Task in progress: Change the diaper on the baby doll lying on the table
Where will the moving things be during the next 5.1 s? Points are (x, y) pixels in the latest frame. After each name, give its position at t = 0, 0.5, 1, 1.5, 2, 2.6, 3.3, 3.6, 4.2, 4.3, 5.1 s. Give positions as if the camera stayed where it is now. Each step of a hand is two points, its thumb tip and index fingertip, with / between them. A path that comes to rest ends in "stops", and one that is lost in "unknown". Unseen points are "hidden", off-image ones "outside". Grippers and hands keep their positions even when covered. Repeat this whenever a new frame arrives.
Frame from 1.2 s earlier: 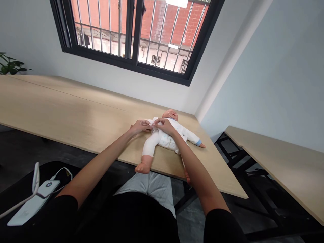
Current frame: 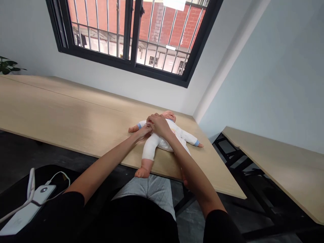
white disposable diaper: (163, 142) (163, 143) (166, 141) (165, 143) (166, 143) (166, 142) (166, 143) (165, 143) (168, 141) stops
right hand: (149, 123)/(148, 125) (154, 124)/(152, 125) (163, 122)/(163, 123) (162, 124)/(161, 122) (163, 120)/(159, 126) (165, 131)/(166, 128) (168, 129)/(167, 125) (167, 132)/(166, 131) (177, 126)/(179, 127) (184, 123)/(187, 126) (174, 133)/(174, 131)

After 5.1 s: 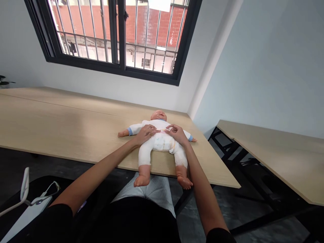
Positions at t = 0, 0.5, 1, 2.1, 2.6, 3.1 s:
baby doll in white outfit: (160, 132) (160, 132) (160, 132) hidden hidden (157, 122)
white disposable diaper: (163, 140) (162, 141) (162, 141) hidden hidden (156, 133)

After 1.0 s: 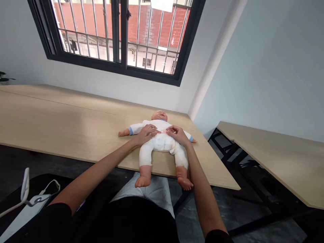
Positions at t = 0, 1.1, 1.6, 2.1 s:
baby doll in white outfit: (161, 133) hidden hidden (158, 121)
white disposable diaper: (163, 141) hidden hidden (157, 133)

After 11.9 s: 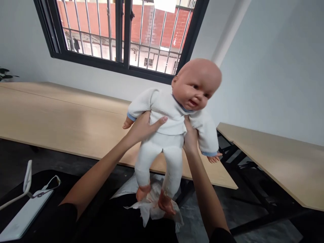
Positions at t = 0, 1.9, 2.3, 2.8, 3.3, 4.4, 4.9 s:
baby doll in white outfit: (167, 125) (158, 130) stops
left hand: (166, 119)/(162, 113) (152, 125)/(146, 128) (152, 125)/(146, 129) (149, 142)/(147, 146) (150, 176)/(152, 166) (149, 178)/(148, 164) (149, 182)/(150, 162)
right hand: (185, 117)/(182, 111) (165, 124)/(164, 126) (169, 124)/(167, 129) (167, 152)/(167, 153) (160, 169)/(165, 161) (152, 166)/(149, 165) (153, 165)/(151, 166)

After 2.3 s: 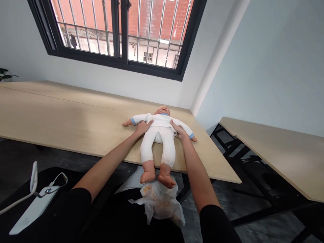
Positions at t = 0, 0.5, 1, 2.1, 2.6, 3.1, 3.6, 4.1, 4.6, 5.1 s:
left hand: (153, 121)/(147, 125) (150, 138)/(149, 142) (152, 171)/(154, 161) (151, 173)/(150, 160) (152, 178)/(152, 158) stops
right hand: (170, 120)/(168, 125) (169, 147)/(169, 149) (162, 164)/(168, 156) (154, 161)/(151, 161) (156, 161)/(153, 162) (156, 161)/(153, 161) (156, 163)/(155, 166) (153, 163)/(157, 165) stops

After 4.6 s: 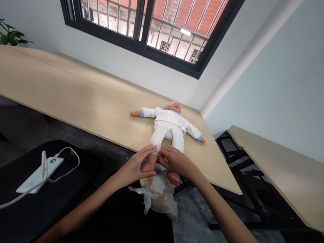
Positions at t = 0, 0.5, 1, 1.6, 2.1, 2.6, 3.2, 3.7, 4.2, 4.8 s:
left hand: (156, 173)/(160, 152) (156, 173)/(160, 152) (154, 169)/(157, 150) (154, 169)/(157, 149) (153, 166)/(157, 148) (152, 166)/(158, 147) (150, 164)/(157, 147) (151, 165)/(159, 148) (152, 166)/(158, 147) (152, 168)/(159, 149)

